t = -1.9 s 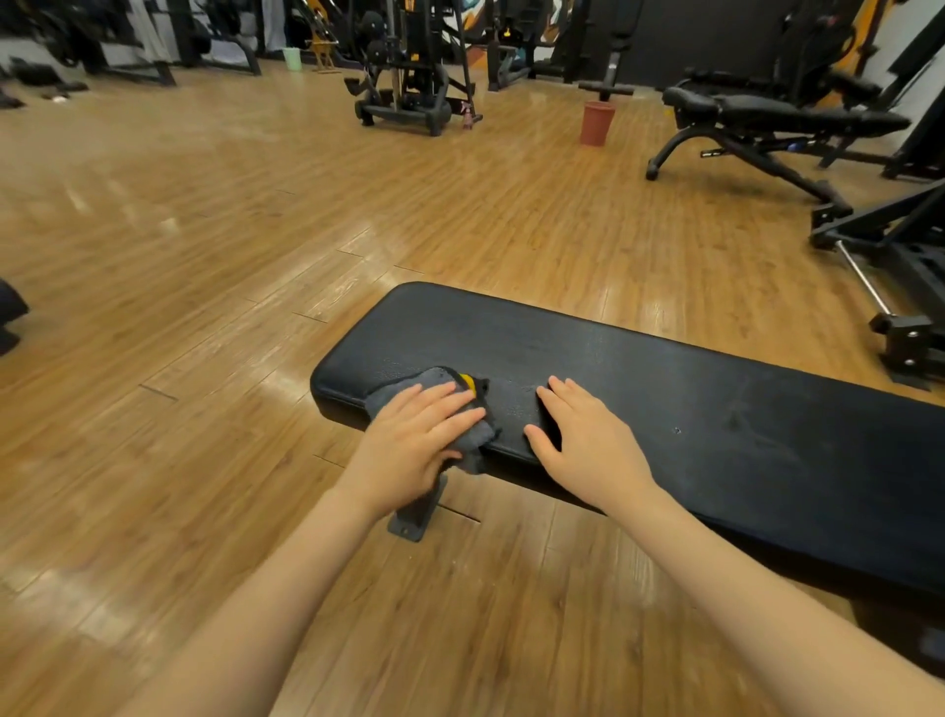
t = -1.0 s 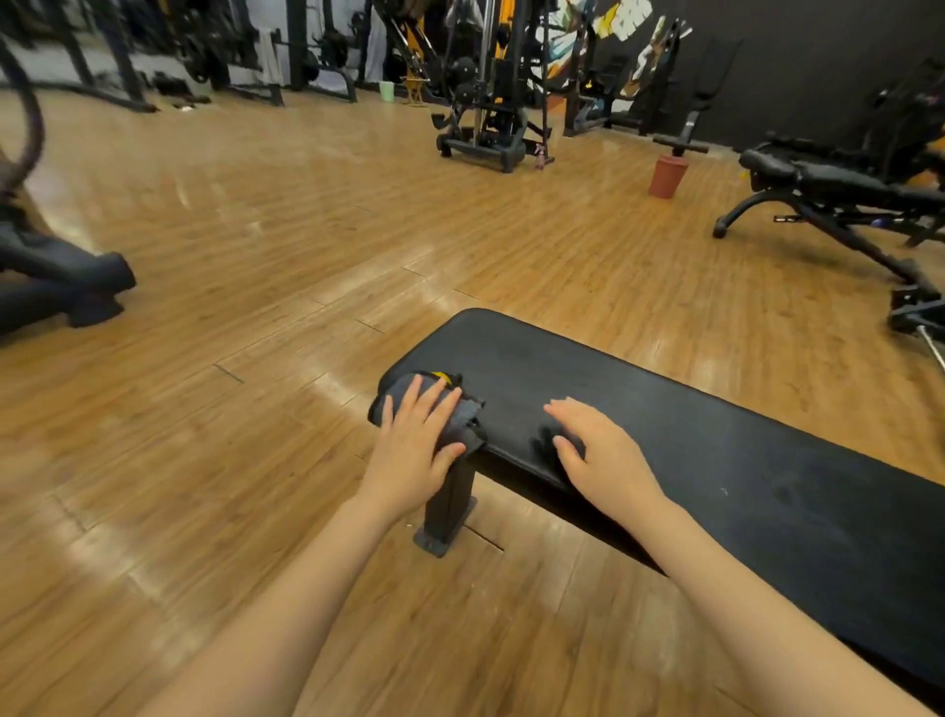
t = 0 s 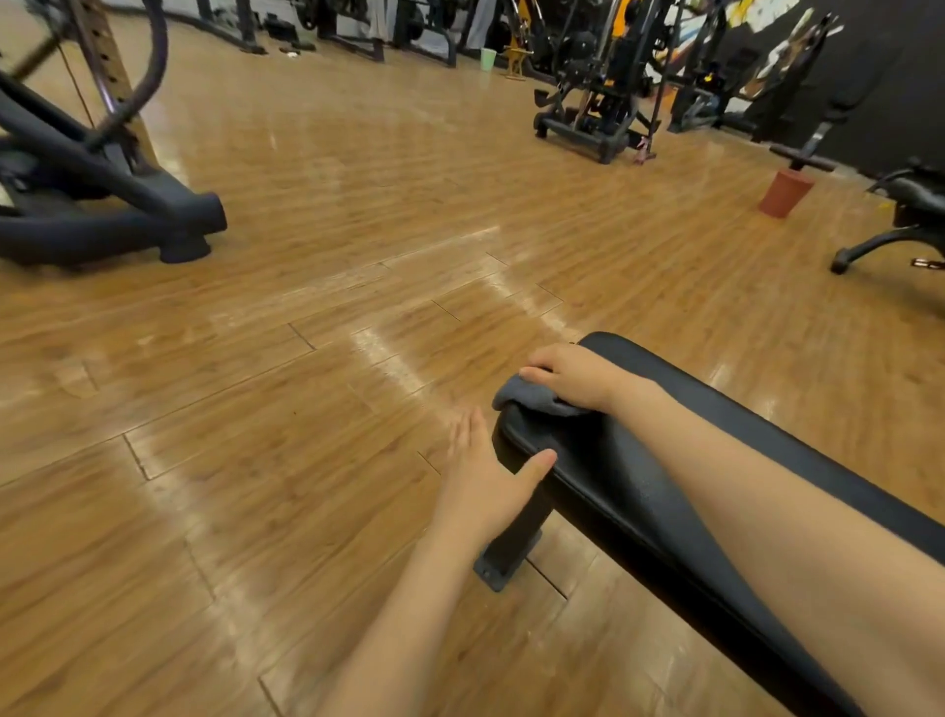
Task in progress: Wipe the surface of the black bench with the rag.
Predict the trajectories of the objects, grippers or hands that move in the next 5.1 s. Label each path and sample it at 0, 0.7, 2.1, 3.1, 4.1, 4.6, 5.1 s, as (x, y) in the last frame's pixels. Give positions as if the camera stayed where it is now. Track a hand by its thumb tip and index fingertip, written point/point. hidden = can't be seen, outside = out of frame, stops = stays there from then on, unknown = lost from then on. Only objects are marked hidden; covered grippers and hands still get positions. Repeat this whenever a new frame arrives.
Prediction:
gray rag with yellow patch: (543, 393) (532, 399) (556, 358) (582, 338) (647, 351) (695, 381) (744, 413)
left hand: (548, 443)/(472, 393) (563, 442)/(484, 377) (564, 441)/(492, 387) (560, 384)/(524, 360) (573, 385)/(536, 368) (584, 392)/(536, 359) (647, 407)/(603, 360)
right hand: (516, 373)/(540, 390) (489, 404)/(520, 411) (543, 360)/(562, 373) (571, 336)/(587, 350) (623, 334)/(608, 331) (675, 344)/(655, 362) (711, 386)/(712, 393)

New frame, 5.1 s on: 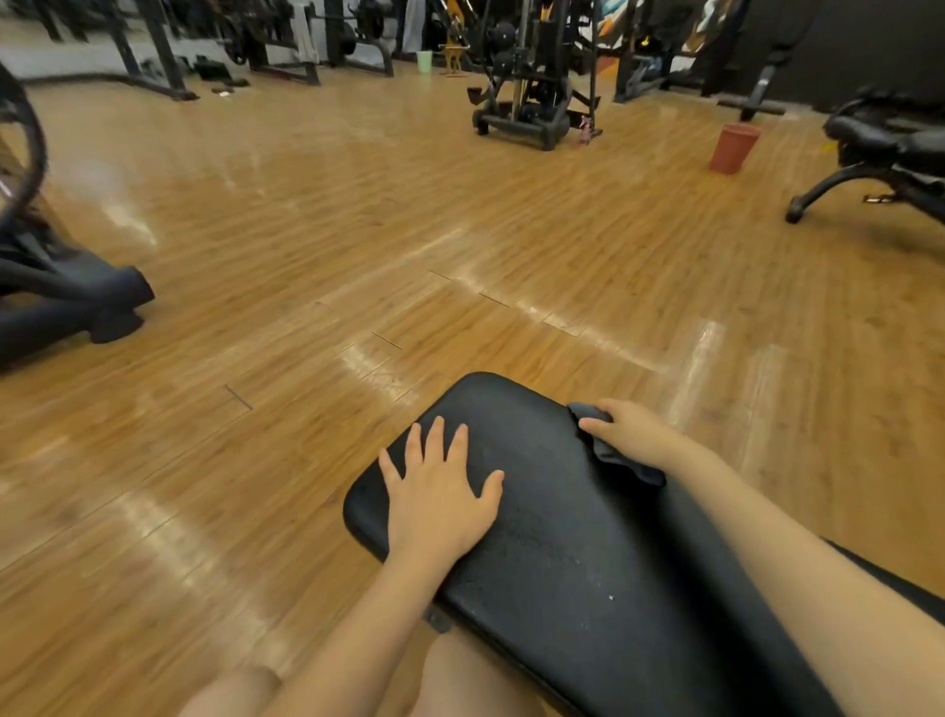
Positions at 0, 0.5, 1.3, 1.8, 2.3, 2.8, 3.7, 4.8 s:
gray rag with yellow patch: (611, 442) (672, 471) (646, 456) (638, 513) (636, 591) (707, 486) (869, 563) outside
left hand: (497, 462)/(459, 413) (497, 461)/(460, 412) (493, 462)/(461, 414) (492, 464)/(460, 417) (493, 469)/(460, 420) (493, 467)/(462, 418) (493, 466)/(461, 420) (750, 598)/(721, 508)
right hand: (579, 417)/(578, 426) (642, 446)/(651, 468) (624, 438)/(605, 423) (617, 536)/(599, 490) (644, 606)/(604, 579) (679, 455)/(677, 478) (861, 563)/(860, 582) outside

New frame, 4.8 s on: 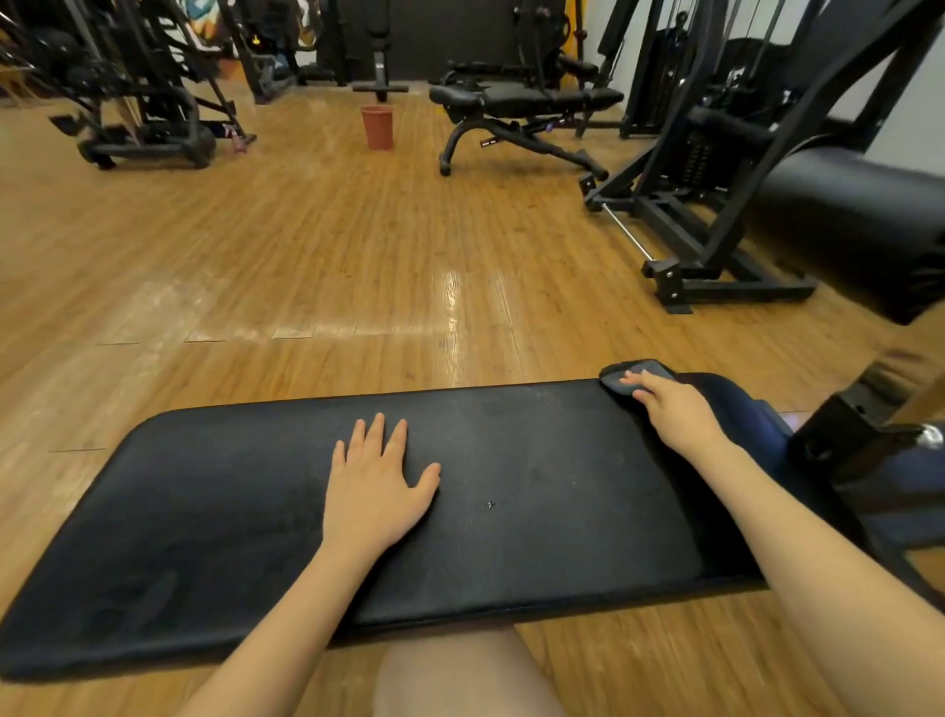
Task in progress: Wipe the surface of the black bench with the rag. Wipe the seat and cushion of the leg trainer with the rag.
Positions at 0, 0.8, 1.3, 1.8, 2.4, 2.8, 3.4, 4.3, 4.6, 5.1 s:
gray rag with yellow patch: (636, 380) (493, 493) (624, 392) (723, 372) (754, 395) (755, 409) outside hidden hidden hidden
left hand: (434, 454)/(399, 406) (414, 447)/(401, 412) (425, 450)/(404, 413) (470, 449)/(447, 402) (472, 449)/(447, 402) (469, 449)/(448, 404) outside/(356, 693) unknown
right hand: (636, 389)/(624, 376) (454, 534)/(440, 475) (616, 406)/(606, 378) (717, 377)/(716, 376) (743, 401)/(755, 404) (760, 422)/(768, 403) outside unknown

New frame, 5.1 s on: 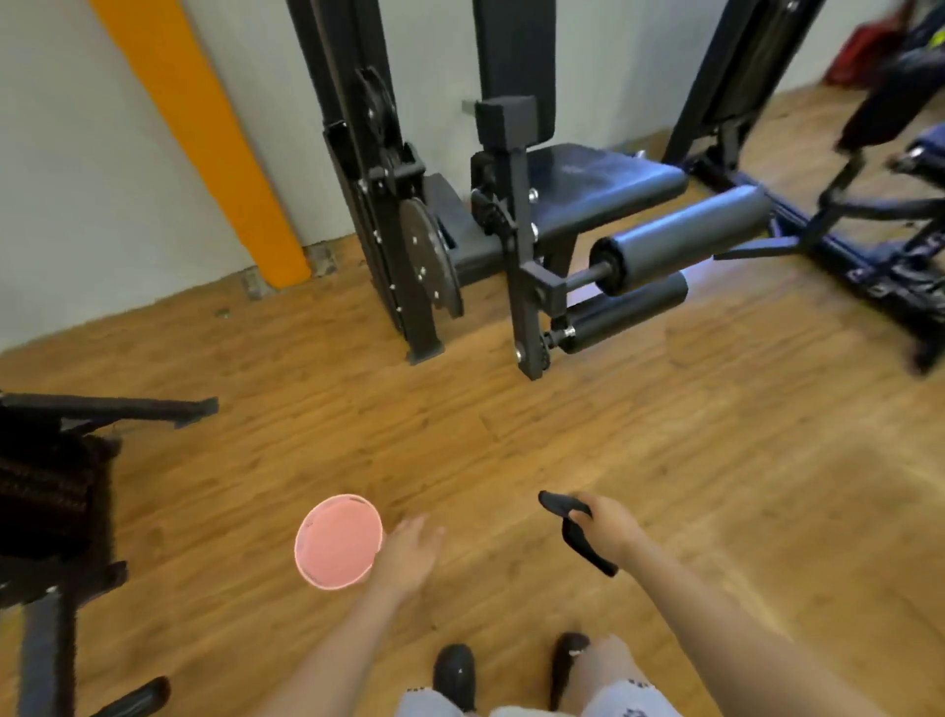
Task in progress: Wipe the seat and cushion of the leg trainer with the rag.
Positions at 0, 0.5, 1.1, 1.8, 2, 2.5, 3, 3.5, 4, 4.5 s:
gray rag with yellow patch: (574, 528) (707, 410) (750, 287) (751, 178) (740, 162) (715, 145) (687, 128) (633, 114) (568, 122) (504, 150)
left hand: (439, 526)/(425, 512) (569, 405)/(550, 402) (629, 281)/(612, 287) (669, 217)/(642, 227) (671, 207)/(645, 217) (686, 178)/(665, 193) (716, 168)/(701, 182) (669, 144)/(659, 159) (606, 136)/(596, 148) (595, 174)/(583, 189)
right hand: (575, 506)/(571, 491) (710, 390)/(702, 386) (752, 271)/(744, 275) (750, 164)/(738, 171) (738, 149)/(729, 158) (709, 137)/(703, 146) (680, 122)/(675, 131) (628, 109)/(620, 120) (567, 118)/(559, 128) (504, 144)/(494, 150)

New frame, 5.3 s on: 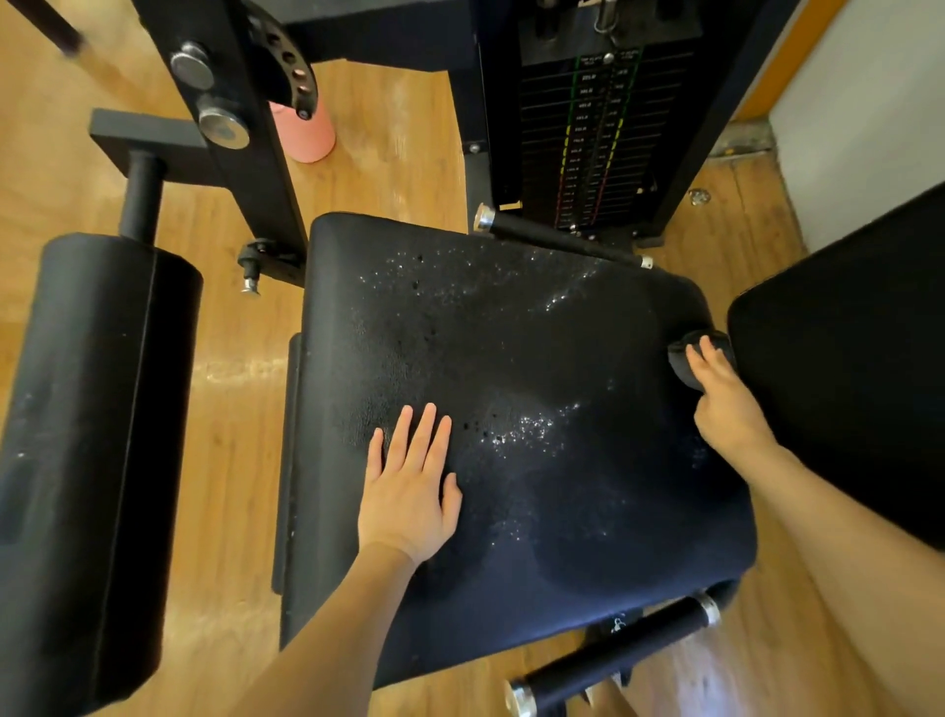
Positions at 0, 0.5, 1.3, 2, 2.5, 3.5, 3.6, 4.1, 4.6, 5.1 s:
gray rag with yellow patch: (700, 359) (719, 543) (676, 449) (658, 318) (695, 483) (682, 335) (671, 298) (688, 344) (731, 523) (656, 531)
right hand: (713, 393)/(692, 342) (706, 580)/(691, 519) (680, 445)/(667, 412) (631, 321)/(632, 293) (662, 487)/(658, 448) (686, 339)/(673, 310) (677, 301)/(665, 274) (678, 354)/(685, 320) (706, 530)/(717, 488) (645, 548)/(636, 502)

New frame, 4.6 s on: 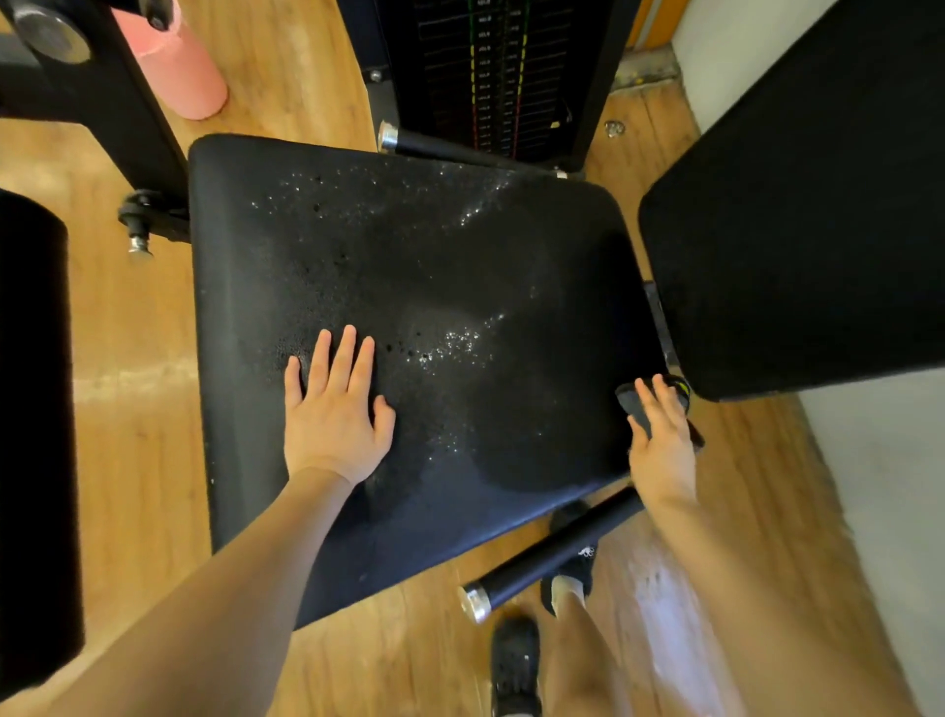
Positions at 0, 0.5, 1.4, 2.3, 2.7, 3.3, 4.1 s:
gray rag with yellow patch: (656, 408) (586, 422) (557, 284) (583, 480) (510, 205) (522, 263) (555, 494)
right hand: (634, 418)/(641, 379) (578, 439)/(566, 398) (543, 305)/(531, 264) (585, 509)/(559, 452) (521, 221)/(501, 182) (507, 282)/(493, 238) (550, 526)/(527, 467)

